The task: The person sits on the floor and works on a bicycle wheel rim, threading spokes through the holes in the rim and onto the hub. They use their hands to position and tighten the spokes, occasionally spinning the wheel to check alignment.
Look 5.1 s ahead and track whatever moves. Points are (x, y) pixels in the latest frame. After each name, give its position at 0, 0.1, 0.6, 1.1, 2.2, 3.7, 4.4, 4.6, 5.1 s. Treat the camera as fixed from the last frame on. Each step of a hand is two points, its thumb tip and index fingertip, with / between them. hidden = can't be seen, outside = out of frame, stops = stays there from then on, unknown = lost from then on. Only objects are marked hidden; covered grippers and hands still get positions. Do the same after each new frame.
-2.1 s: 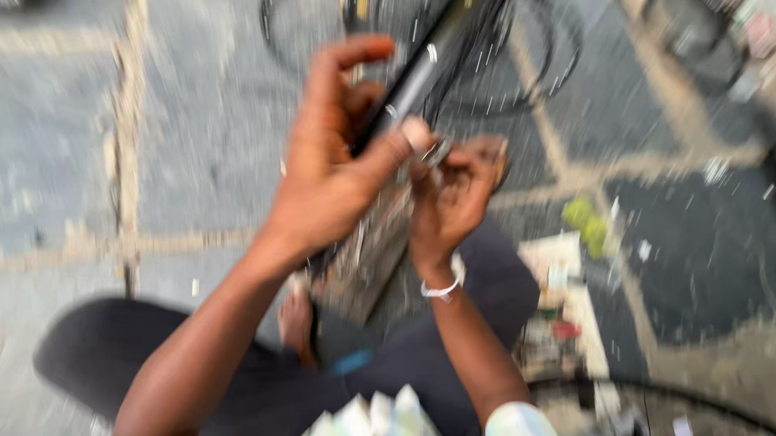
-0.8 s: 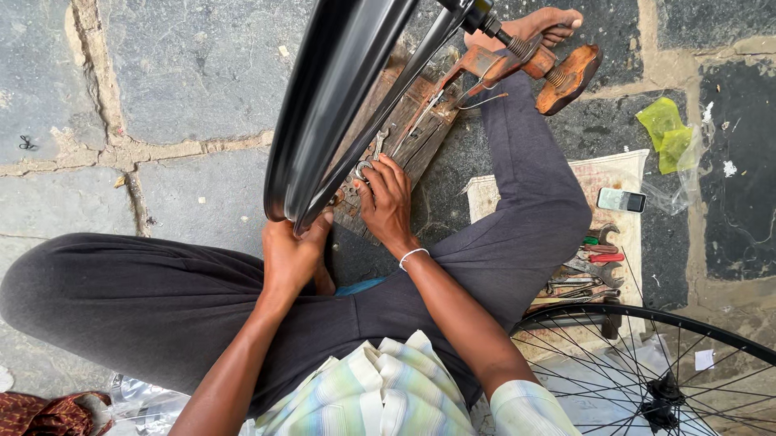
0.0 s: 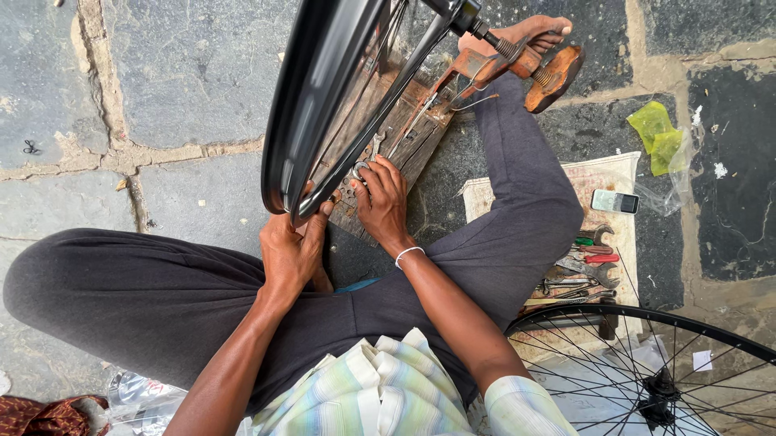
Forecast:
black spoked bicycle wheel: (358, 73) (359, 72) (358, 68) (326, 79) outside outside outside outside outside
left hand: (327, 206)/(311, 185) (327, 206)/(315, 191) (296, 173)/(260, 158) (296, 186)/(273, 183) (329, 207)/(259, 130) (366, 217)/(287, 68) (373, 202)/(301, 97) (373, 197)/(305, 116) (383, 199)/(324, 100)
right hand: (354, 181)/(360, 170) (355, 180)/(360, 168) (355, 176)/(361, 165) (353, 177)/(358, 166) (327, 178)/(315, 146) (404, 129)/(405, 76) (395, 153)/(346, 68) (368, 175)/(349, 76) (343, 138)/(378, 69)

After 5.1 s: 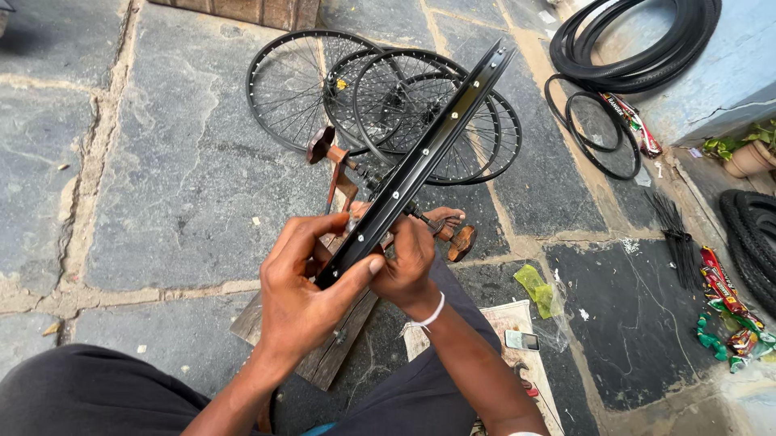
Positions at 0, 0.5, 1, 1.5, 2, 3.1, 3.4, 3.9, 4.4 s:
black spoked bicycle wheel: (415, 163) (421, 158) (339, 236) (302, 249) (311, 256) (322, 249) (328, 242) (391, 200) (405, 192)
small round metal spoke key: hidden hidden (361, 288) hidden hidden hidden (340, 313) hidden hidden
left hand: (376, 265)/(347, 221) (383, 248)/(364, 199) (229, 283)/(265, 278) (236, 349)/(238, 347) (273, 352)/(269, 341) (297, 342)/(284, 332) (267, 358)/(251, 332) (315, 337)/(283, 290) (344, 302)/(319, 265)
right hand: (352, 240)/(370, 210) (371, 244)/(379, 217) (357, 282)/(361, 300) (311, 310)/(328, 337) (312, 311)/(329, 339) (311, 313)/(327, 340) (330, 320)/(338, 321) (310, 321)/(309, 293) (330, 283)/(338, 266)

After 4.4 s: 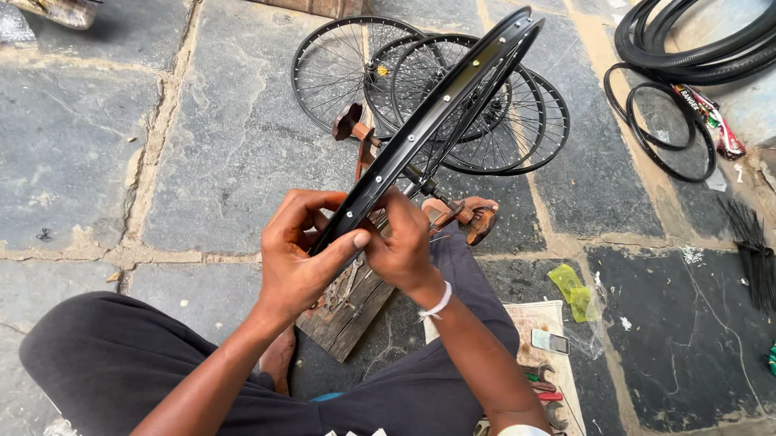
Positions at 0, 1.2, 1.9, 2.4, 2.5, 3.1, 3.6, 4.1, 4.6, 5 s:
black spoked bicycle wheel: (430, 133) (380, 186) (366, 209) (364, 201) (366, 202) (371, 180) (380, 175) (364, 192) (394, 164) (456, 129)
small round metal spoke key: hidden (358, 273) (352, 268) (348, 265) (348, 266) (349, 262) (350, 261) (350, 265) (339, 254) hidden
left hand: (362, 235)/(343, 200) (261, 239)/(268, 239) (293, 293)/(297, 276) (323, 281)/(315, 276) (323, 283)/(315, 281) (314, 251)/(301, 240) (354, 212)/(333, 180) (328, 278)/(319, 269) (326, 280)/(306, 236) (384, 227)/(368, 194)
right hand: (353, 219)/(361, 203) (353, 274)/(360, 270) (344, 273)/(349, 263) (344, 274)/(350, 265) (345, 274)/(349, 265) (345, 271)/(349, 263) (345, 272)/(350, 264) (345, 272)/(350, 263) (337, 268)/(340, 250) (374, 219)/(369, 179)

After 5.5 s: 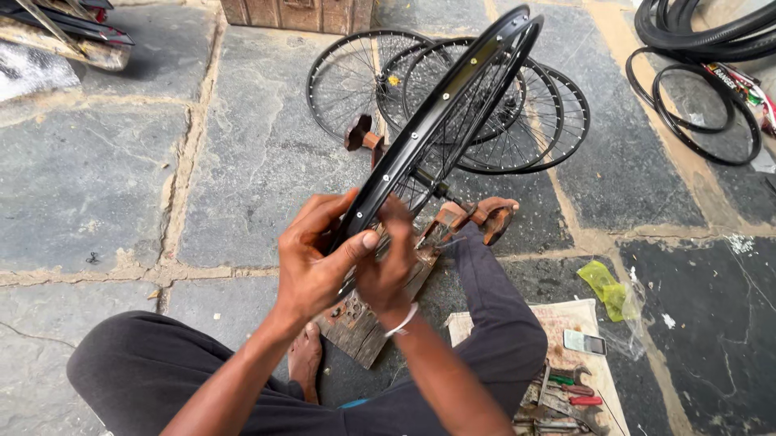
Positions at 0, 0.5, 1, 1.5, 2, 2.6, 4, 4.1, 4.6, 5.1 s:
black spoked bicycle wheel: (436, 145) (433, 151) (440, 146) (442, 135) (430, 120) (375, 212) (371, 223) (369, 222) (383, 196) (374, 200)
left hand: (375, 237)/(358, 191) (383, 230)/(354, 172) (387, 231)/(368, 191) (392, 221)/(374, 180) (379, 195)/(365, 146) (260, 297)/(269, 297) (330, 308)/(325, 298) (329, 307)/(321, 296) (301, 257)/(285, 228) (344, 250)/(326, 225)
right hand: (356, 231)/(375, 203) (379, 213)/(382, 186) (378, 213)/(384, 191) (367, 226)/(393, 196) (443, 210)/(439, 201) (354, 288)/(375, 311) (356, 286)/(374, 313) (356, 286)/(374, 313) (358, 282)/(374, 308) (357, 281)/(377, 307)

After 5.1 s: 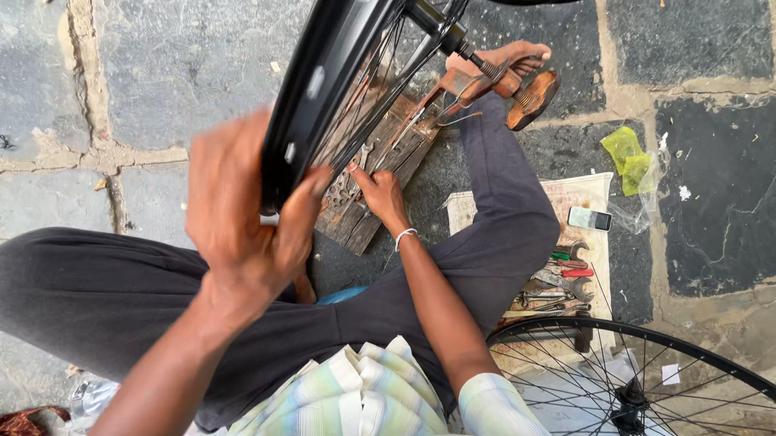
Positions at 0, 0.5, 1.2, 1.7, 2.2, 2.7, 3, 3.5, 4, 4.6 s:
black spoked bicycle wheel: (358, 85) (368, 84) outside outside outside outside outside outside outside outside
small round metal spoke key: hidden hidden hidden hidden hidden (428, 76) hidden hidden hidden (466, 135)
left hand: (316, 173)/(278, 135) (322, 206)/(313, 198) (310, 214)/(256, 145) (335, 204)/(302, 136) (343, 211)/(304, 117) (364, 198)/(292, 68) (363, 185)/(323, 88) (371, 190)/(334, 100) (371, 169)/(333, 78) (285, 195)/(291, 152)
right hand: (351, 169)/(377, 198) (355, 168)/(377, 197) (310, 181)/(296, 163) (338, 187)/(296, 127) (311, 164)/(345, 122) (410, 121)/(444, 81) (374, 146)/(359, 58) (362, 154)/(371, 86) (350, 153)/(384, 88) (458, 160)/(464, 146)

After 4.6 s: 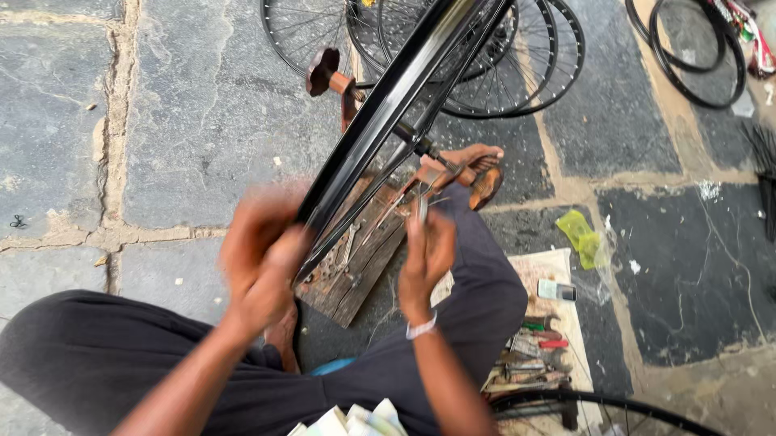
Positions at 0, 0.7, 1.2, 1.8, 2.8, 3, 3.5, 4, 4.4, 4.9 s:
black spoked bicycle wheel: (400, 121) (379, 161) (407, 158) (407, 158) (366, 159) (370, 158) (391, 135) (398, 114) (395, 124) (394, 126)
small round metal spoke key: (422, 208) (389, 255) (374, 275) (376, 268) (294, 305) (324, 255) hidden hidden hidden hidden
left hand: (297, 234)/(302, 207) (293, 232)/(305, 223) (319, 240)/(306, 232) (317, 240)/(305, 232) (315, 239)/(304, 231) (315, 233)/(304, 226) (280, 231)/(270, 183) (329, 251)/(306, 219) (332, 254)/(301, 180) (332, 252)/(312, 208)
right hand: (418, 226)/(422, 217) (387, 268)/(382, 274) (379, 272)/(377, 276) (375, 268)/(373, 272) (271, 296)/(294, 305) (314, 266)/(319, 264) (325, 253)/(311, 203) (326, 242)/(309, 202) (309, 220)/(332, 198) (325, 233)/(319, 193)

